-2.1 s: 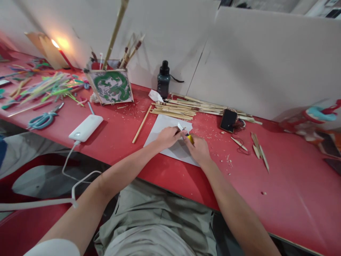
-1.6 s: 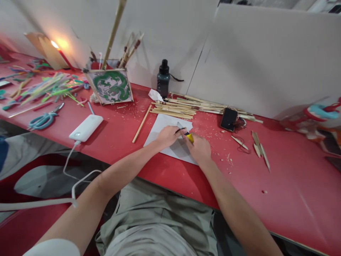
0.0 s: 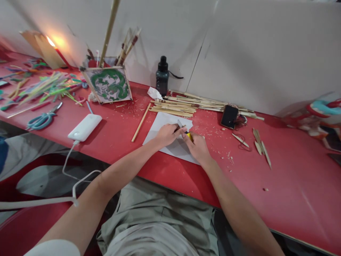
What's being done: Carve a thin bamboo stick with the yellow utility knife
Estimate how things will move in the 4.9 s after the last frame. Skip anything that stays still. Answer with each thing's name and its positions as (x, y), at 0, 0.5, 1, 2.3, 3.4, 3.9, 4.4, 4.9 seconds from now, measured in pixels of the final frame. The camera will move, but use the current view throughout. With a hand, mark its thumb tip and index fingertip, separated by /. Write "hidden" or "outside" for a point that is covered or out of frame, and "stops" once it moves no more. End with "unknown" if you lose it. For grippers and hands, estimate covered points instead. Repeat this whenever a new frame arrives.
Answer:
right hand: (182, 133)/(188, 142) (183, 132)/(188, 140) (184, 133)/(189, 143) (188, 142)/(185, 138) stops

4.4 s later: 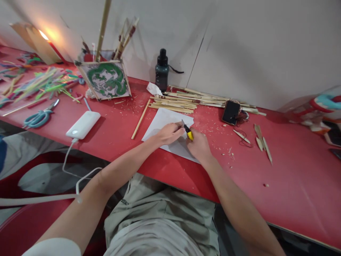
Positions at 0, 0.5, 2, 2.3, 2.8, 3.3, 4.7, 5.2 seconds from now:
right hand: (190, 139)/(186, 135) (191, 139)/(188, 135) (192, 140)/(189, 135) (192, 140)/(189, 135) (194, 138)/(192, 132) (193, 139)/(190, 133) (191, 139)/(190, 133) (194, 138)/(192, 130)

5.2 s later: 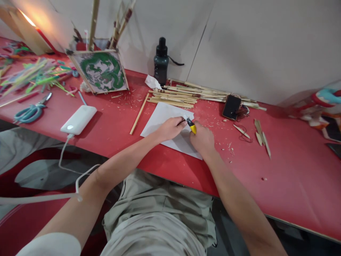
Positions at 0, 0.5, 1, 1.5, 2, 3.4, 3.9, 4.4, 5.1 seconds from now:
right hand: (194, 133)/(192, 125) (192, 134)/(189, 127) (191, 134)/(188, 128) (192, 134)/(189, 128) (191, 133)/(188, 129) (188, 134)/(187, 132) (193, 133)/(190, 128) (192, 133)/(189, 130) (193, 133)/(191, 126)

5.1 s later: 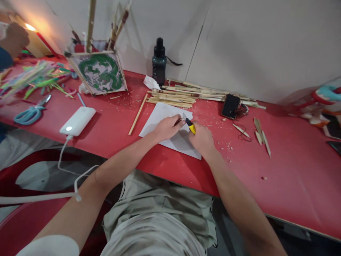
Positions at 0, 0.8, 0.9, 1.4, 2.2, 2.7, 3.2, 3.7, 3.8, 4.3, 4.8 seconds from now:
right hand: (192, 133)/(189, 126) (192, 133)/(190, 126) (192, 132)/(190, 126) (185, 133)/(185, 131) (193, 132)/(191, 127) (189, 134)/(186, 131) (193, 132)/(191, 126) (194, 131)/(192, 123) (194, 131)/(192, 123) (187, 128)/(189, 124) (184, 128)/(188, 128)

